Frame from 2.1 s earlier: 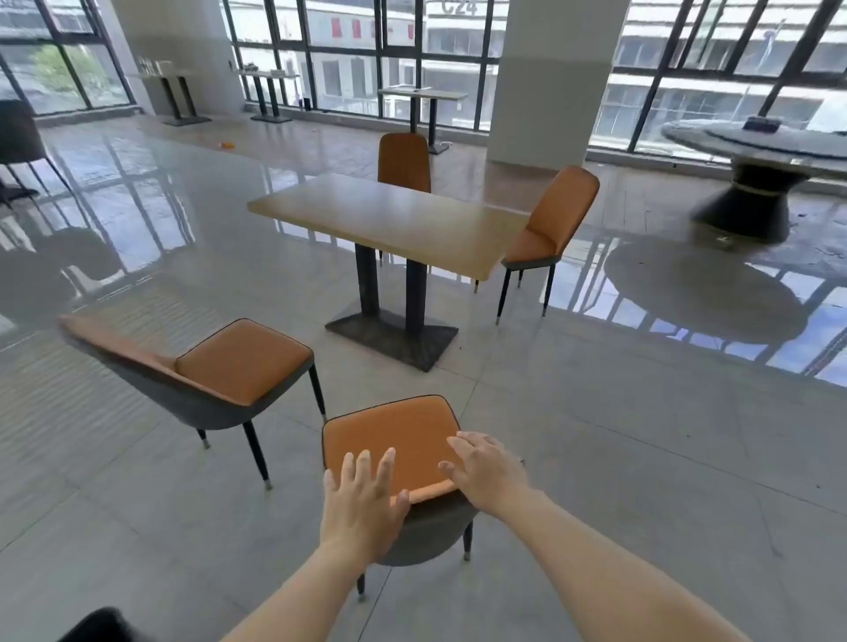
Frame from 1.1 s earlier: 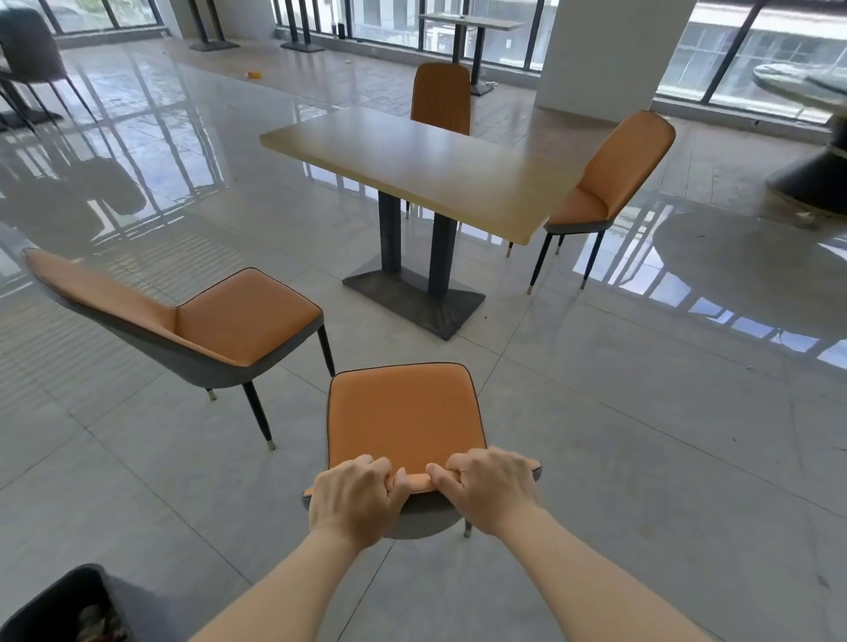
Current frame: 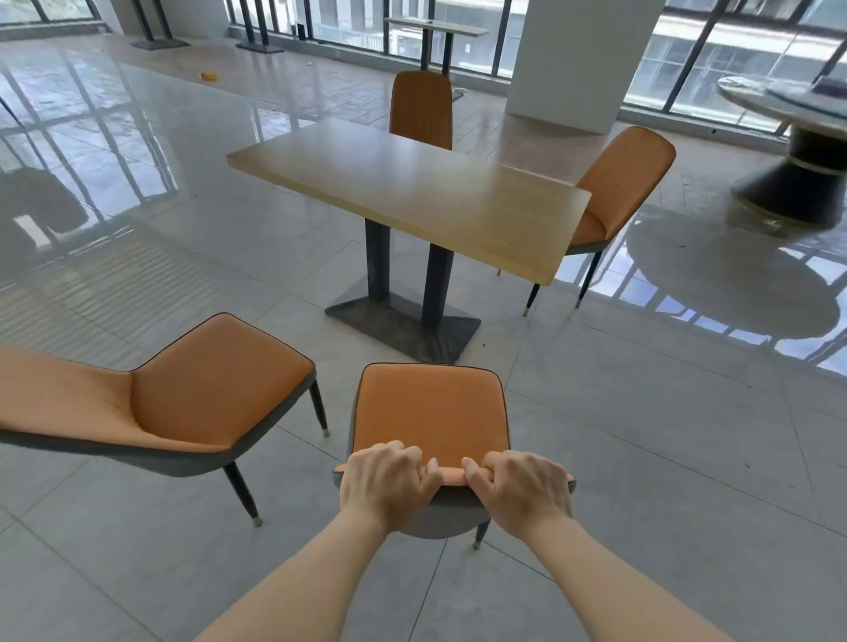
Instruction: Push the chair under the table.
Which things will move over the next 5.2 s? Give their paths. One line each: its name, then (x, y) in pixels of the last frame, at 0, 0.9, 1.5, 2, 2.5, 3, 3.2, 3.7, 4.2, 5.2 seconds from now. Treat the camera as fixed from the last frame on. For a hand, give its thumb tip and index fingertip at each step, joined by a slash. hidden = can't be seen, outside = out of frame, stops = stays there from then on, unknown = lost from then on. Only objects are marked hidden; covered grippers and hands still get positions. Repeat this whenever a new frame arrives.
orange chair with grey back: (434, 437) (448, 353) (449, 347) (449, 350) (449, 364) stops
left hand: (434, 458)/(408, 477) (452, 329)/(432, 348) (459, 313)/(440, 334) (451, 317)/(442, 326) (373, 314)/(365, 301) (152, 342)/(144, 318) (27, 351)/(25, 331) outside outside outside
right hand: (469, 455)/(498, 483) (480, 329)/(499, 354) (488, 320)/(507, 340) (484, 311)/(496, 330) (433, 305)/(439, 303) (275, 311)/(286, 290) (171, 316)/(195, 297) (70, 318)/(103, 303) (28, 325)/(62, 318) outside

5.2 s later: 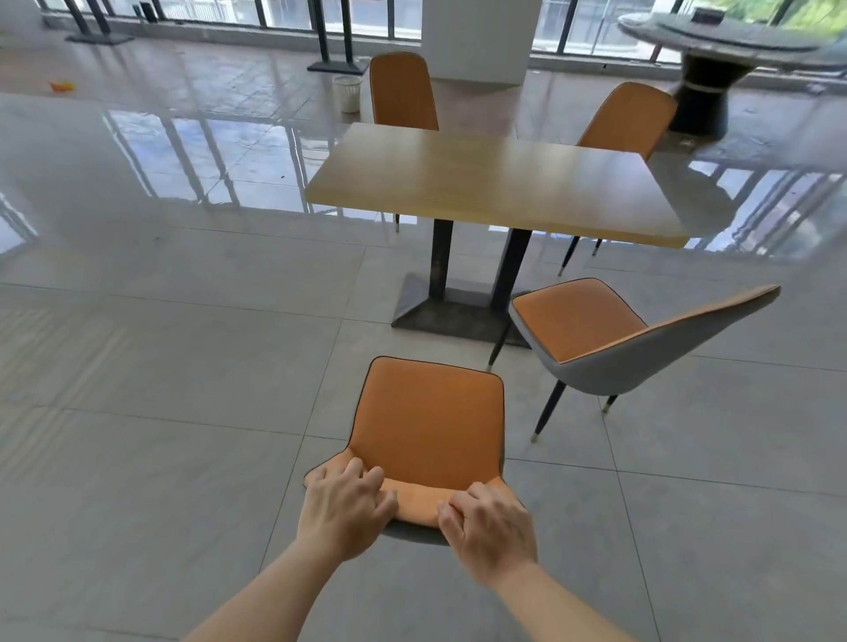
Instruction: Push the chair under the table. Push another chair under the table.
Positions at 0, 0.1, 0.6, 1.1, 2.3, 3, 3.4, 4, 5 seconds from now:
orange chair with grey back: (425, 450) (424, 445) (423, 401) (420, 366) (394, 289) (393, 265) (384, 263) (373, 253) (373, 253)
left hand: (386, 496)/(378, 493) (385, 488)/(378, 486) (398, 410)/(383, 422) (396, 358)/(379, 374) (357, 266)/(341, 279) (359, 240)/(349, 256) (353, 240)/(358, 245) (253, 173)/(260, 163) (209, 97)/(208, 83)
right hand: (440, 501)/(458, 519) (441, 491)/(457, 507) (448, 416)/(461, 433) (441, 363)/(456, 382) (390, 271)/(403, 292) (390, 250)/(402, 273) (389, 253)/(396, 269) (297, 169)/(316, 164) (245, 96)/(257, 92)

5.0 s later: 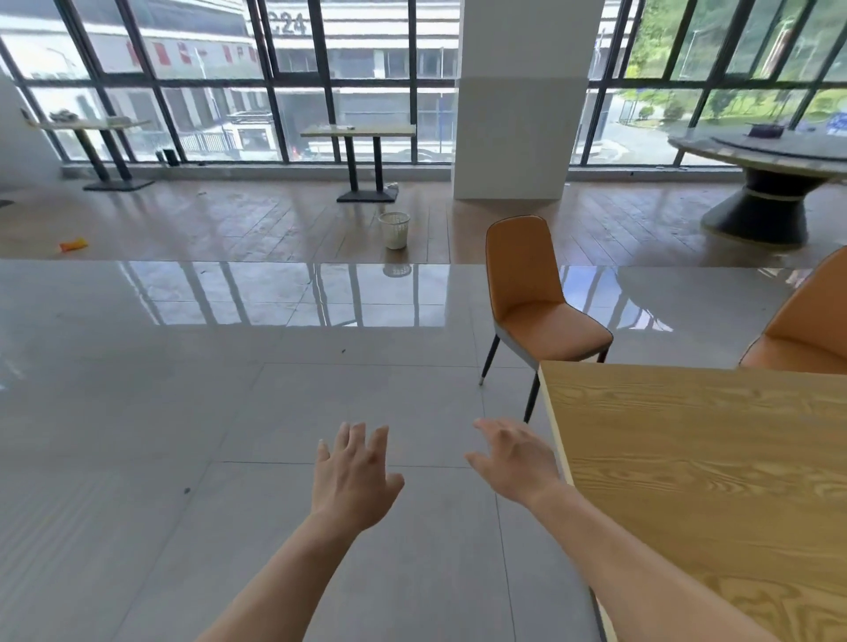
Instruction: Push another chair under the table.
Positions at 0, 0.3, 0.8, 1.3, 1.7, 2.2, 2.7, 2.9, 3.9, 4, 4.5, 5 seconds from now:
orange chair with grey back: (536, 304) (536, 304) (536, 304) (536, 304) (536, 304) (536, 304) (536, 304) (536, 304) (535, 312) (536, 314) (540, 325) (561, 354)
left hand: (396, 465)/(382, 421) (337, 391)/(333, 359) (345, 313)/(344, 292) (375, 256)/(375, 244) (390, 222)/(394, 213) (432, 200)/(439, 194) (485, 198)/(495, 193) (503, 200)/(516, 196) (526, 220)/(532, 230) (527, 215)/(530, 232) (532, 223)/(534, 233) (554, 235)/(555, 244)
right hand: (470, 450)/(478, 421) (406, 384)/(420, 366) (400, 321)/(414, 314) (415, 265)/(424, 264) (422, 235)/(432, 235) (457, 213)/(465, 216) (500, 210)/(511, 215) (510, 215)/(519, 223) (516, 220)/(510, 233) (517, 220)/(511, 234) (520, 225)/(509, 234) (539, 241)/(530, 252)

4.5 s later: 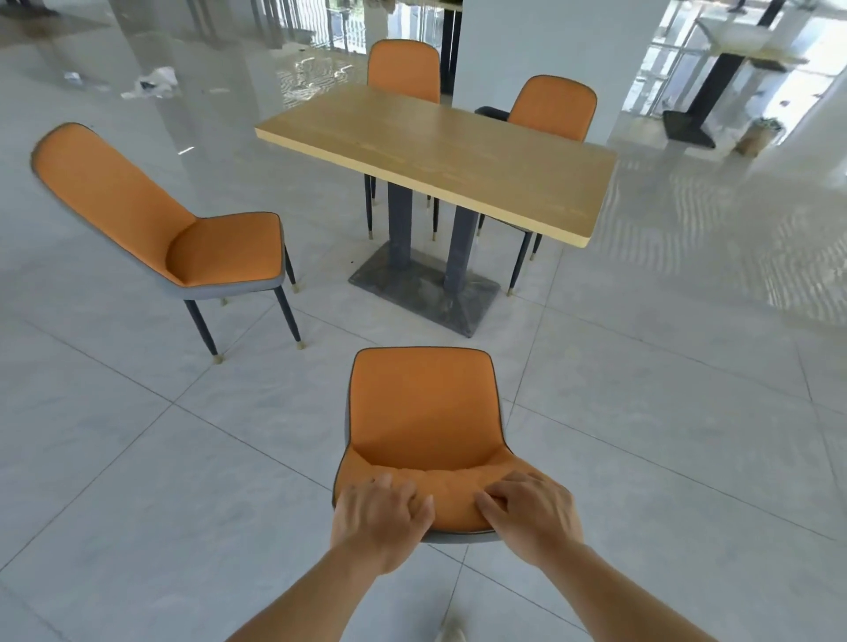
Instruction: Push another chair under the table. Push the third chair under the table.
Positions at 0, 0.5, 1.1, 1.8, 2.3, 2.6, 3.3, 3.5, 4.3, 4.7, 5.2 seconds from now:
orange chair with grey back: (429, 439) (436, 377) (441, 329) (446, 307) (449, 305) (449, 306) (310, 221) stops
left hand: (428, 490)/(408, 503) (434, 384)/(417, 403) (453, 314)/(437, 335) (462, 289)/(446, 308) (462, 286)/(451, 305) (459, 283)/(447, 298) (342, 268)/(326, 250) (253, 268)/(235, 249) (27, 210)/(6, 187) outside outside
right hand: (481, 487)/(499, 511) (478, 389)/(488, 412) (491, 317)/(497, 339) (499, 286)/(513, 306) (499, 284)/(510, 307) (496, 282)/(497, 291) (400, 254)/(401, 250) (320, 251)/(325, 247) (104, 205)/(117, 202) (39, 175)/(55, 176) outside/(20, 159)

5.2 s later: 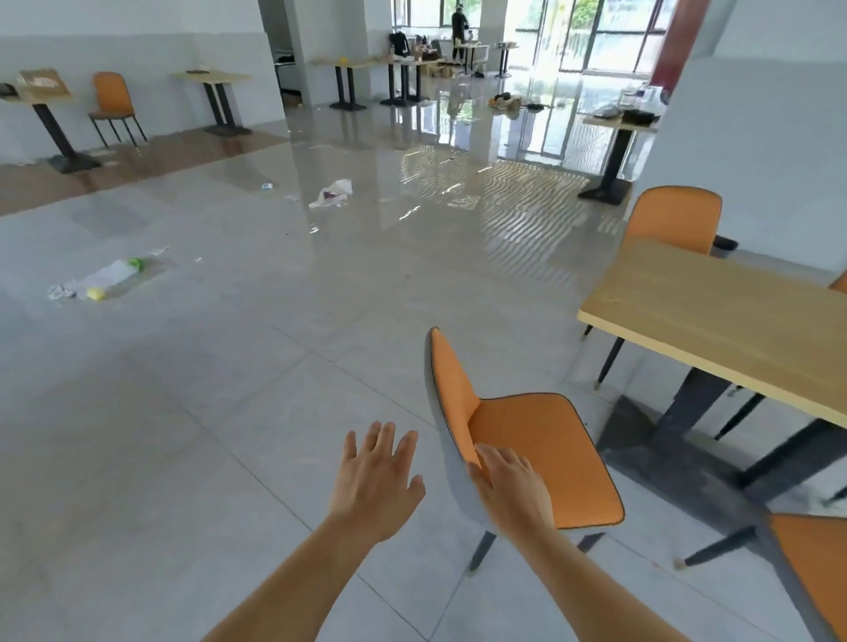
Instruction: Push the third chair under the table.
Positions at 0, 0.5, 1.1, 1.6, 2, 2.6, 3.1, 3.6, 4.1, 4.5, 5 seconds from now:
orange chair with grey back: (513, 450) (513, 450) (513, 450) (512, 443) (536, 434) (567, 430) (595, 421) (610, 414) (619, 413) stops
left hand: (420, 468)/(411, 425) (437, 371)/(438, 349) (446, 353)/(461, 342) (457, 354)/(451, 361) (489, 348)/(479, 355) (531, 350)/(519, 360) (572, 349)/(556, 359) (599, 342)/(581, 357) (610, 343)/(594, 357) stops
right hand: (472, 460)/(476, 443) (471, 387)/(474, 389) (458, 374)/(458, 381) (456, 368)/(450, 394) (496, 366)/(493, 390) (547, 370)/(543, 392) (597, 371)/(594, 392) (626, 368)/(625, 389) (637, 366)/(635, 386) (637, 364)/(635, 386) (630, 357)/(629, 381)

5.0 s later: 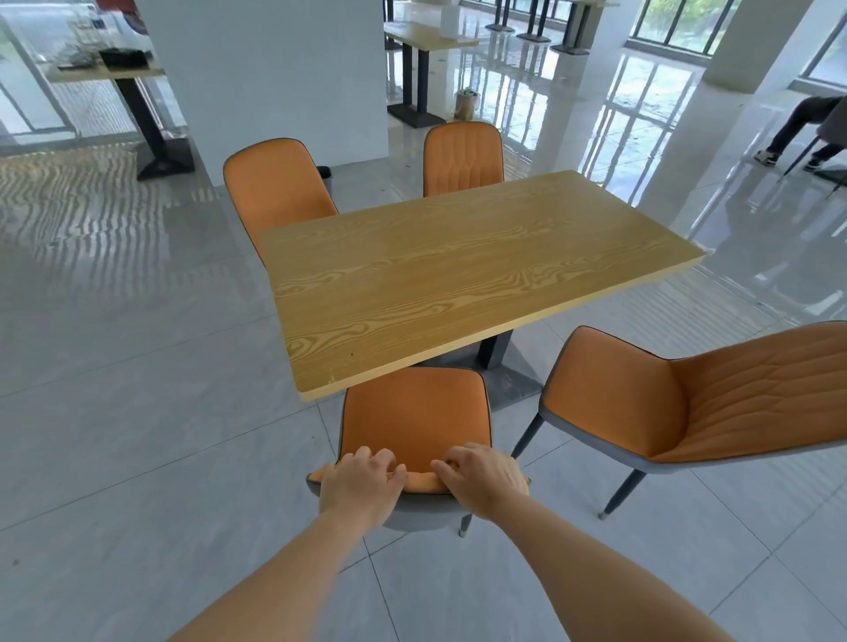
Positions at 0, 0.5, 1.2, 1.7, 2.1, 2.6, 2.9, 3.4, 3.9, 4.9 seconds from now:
orange chair with grey back: (417, 439) (432, 453) (426, 442) (480, 464) (519, 504) (529, 532) (531, 535) (529, 530) (527, 532) (529, 542)
left hand: (397, 458)/(388, 462) (408, 484)/(392, 470) (418, 499)/(396, 473) (498, 529)/(452, 495) (552, 569)/(496, 540) (588, 612)/(521, 575) (584, 590)/(521, 580) (557, 572)/(534, 625) (554, 582)/(540, 641) (554, 577)/(527, 571)
right hand: (434, 457)/(452, 478) (455, 501)/(460, 490) (452, 512)/(449, 477) (521, 529)/(514, 501) (573, 564)/(556, 529) (602, 599)/(569, 551) (589, 549)/(589, 559) (591, 535)/(630, 567) (590, 539)/(627, 571) (605, 539)/(608, 551)

